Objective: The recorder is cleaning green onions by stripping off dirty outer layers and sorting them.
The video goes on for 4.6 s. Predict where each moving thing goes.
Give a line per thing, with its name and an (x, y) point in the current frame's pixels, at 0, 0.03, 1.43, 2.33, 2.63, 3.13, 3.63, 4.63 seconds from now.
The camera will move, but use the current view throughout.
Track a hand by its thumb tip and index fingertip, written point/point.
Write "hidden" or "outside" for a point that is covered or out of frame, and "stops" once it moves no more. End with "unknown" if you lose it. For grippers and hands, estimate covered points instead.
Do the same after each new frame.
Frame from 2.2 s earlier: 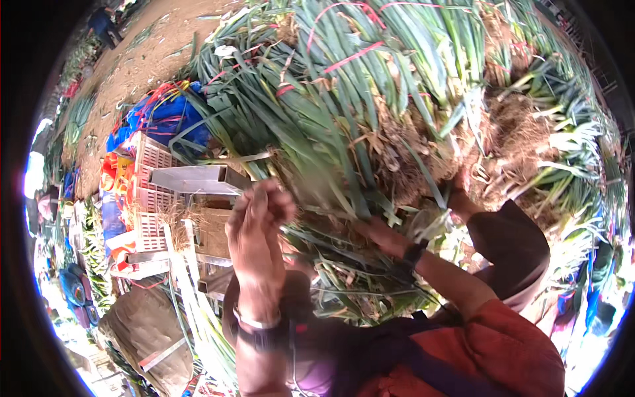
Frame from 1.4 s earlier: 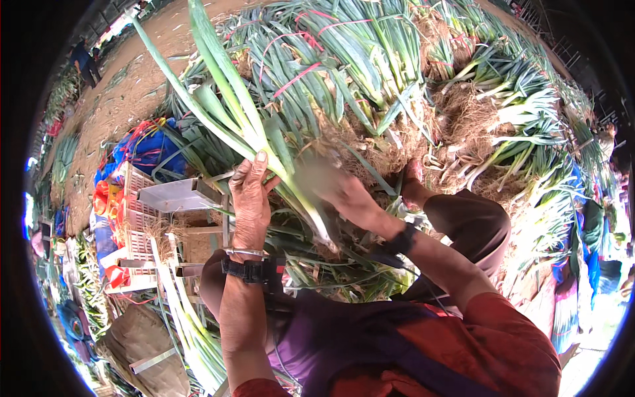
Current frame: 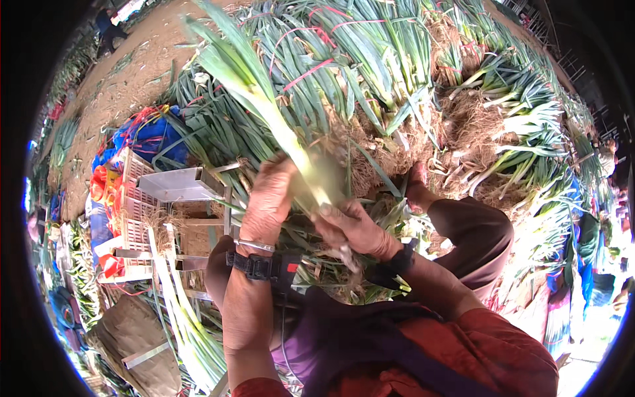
green onion with a slender, curved white stalk: (285, 137) (288, 134) (312, 119) (284, 126) (280, 122) (265, 148) (280, 127) (267, 133)
left hand: (297, 157)/(303, 155) (305, 168)/(310, 165) (326, 186)/(327, 172) (291, 160)/(295, 158) (296, 178)/(297, 173) (253, 147)/(282, 134) (276, 170)/(276, 169) (301, 224)/(303, 224)
right hand: (324, 209)/(313, 216) (325, 203)/(314, 206) (335, 184)/(339, 171) (320, 209)/(316, 205) (324, 197)/(325, 184) (309, 213)/(298, 226) (318, 197)/(305, 214) (320, 208)/(316, 195)

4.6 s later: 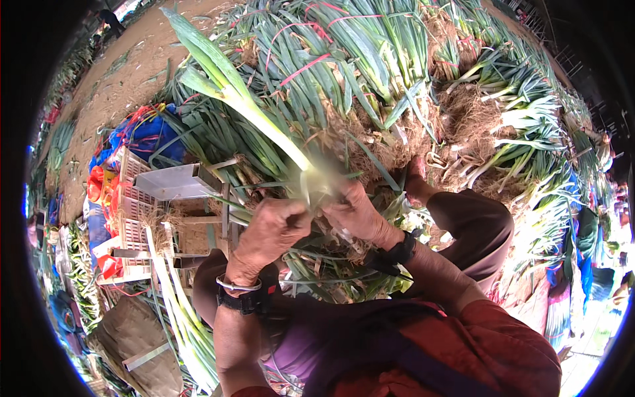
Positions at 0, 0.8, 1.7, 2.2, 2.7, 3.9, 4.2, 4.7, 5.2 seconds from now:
green onion with a slender, curved white stalk: (266, 126) (254, 163) (225, 180) (173, 197) (198, 182) (544, 124) hidden hidden hidden
left hand: (302, 218)/(303, 218) (222, 132)/(254, 129) (176, 159)/(199, 151) (131, 188)/(136, 176) (163, 166)/(173, 163) (286, 151)/(299, 144) (248, 165)/(257, 152) (180, 180)/(188, 168) (181, 184)/(191, 174)
right hand: (320, 201)/(316, 188) (306, 213)/(286, 218) (373, 247)/(366, 241) (361, 212)/(355, 197) (315, 240)/(314, 229) (512, 159)/(511, 158) (527, 175)/(536, 174) (314, 203)/(311, 198) (316, 213)/(321, 202)

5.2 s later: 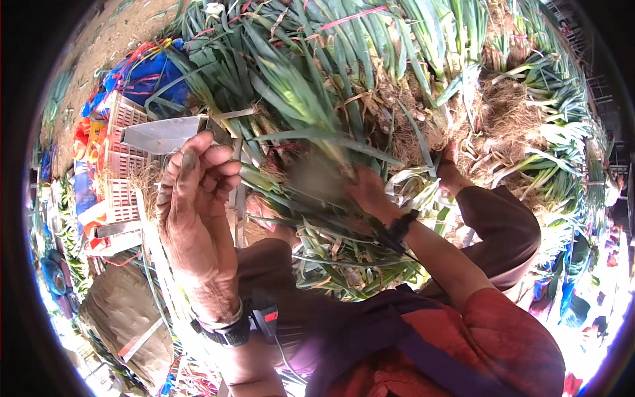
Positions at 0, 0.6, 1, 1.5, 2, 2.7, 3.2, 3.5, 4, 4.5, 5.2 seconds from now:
green onion with long, broad leaves and a straight stalk: (316, 129) (369, 103) (332, 99) (352, 84) (373, 92) (339, 88) (339, 45) (336, 41) (346, 27) (264, 68) (115, 126)
left hand: (185, 162)/(202, 142) (330, 113)/(326, 100) (331, 97)/(332, 88) (357, 102)/(358, 92) (373, 108)/(389, 108) (321, 78)/(352, 76) (356, 101)/(355, 88) (365, 104)/(350, 106) (417, 173)/(412, 171) (249, 72)/(304, 59) (101, 136)/(133, 104)
right hand: (345, 185)/(351, 173) (398, 212)/(409, 204) (373, 189)/(375, 168) (374, 158)/(365, 142) (369, 180)/(355, 168) (371, 239)/(370, 229) (378, 207)/(378, 199) (382, 211)/(382, 206) (392, 188)/(394, 175) (356, 236)/(358, 199) (413, 243)/(409, 237)

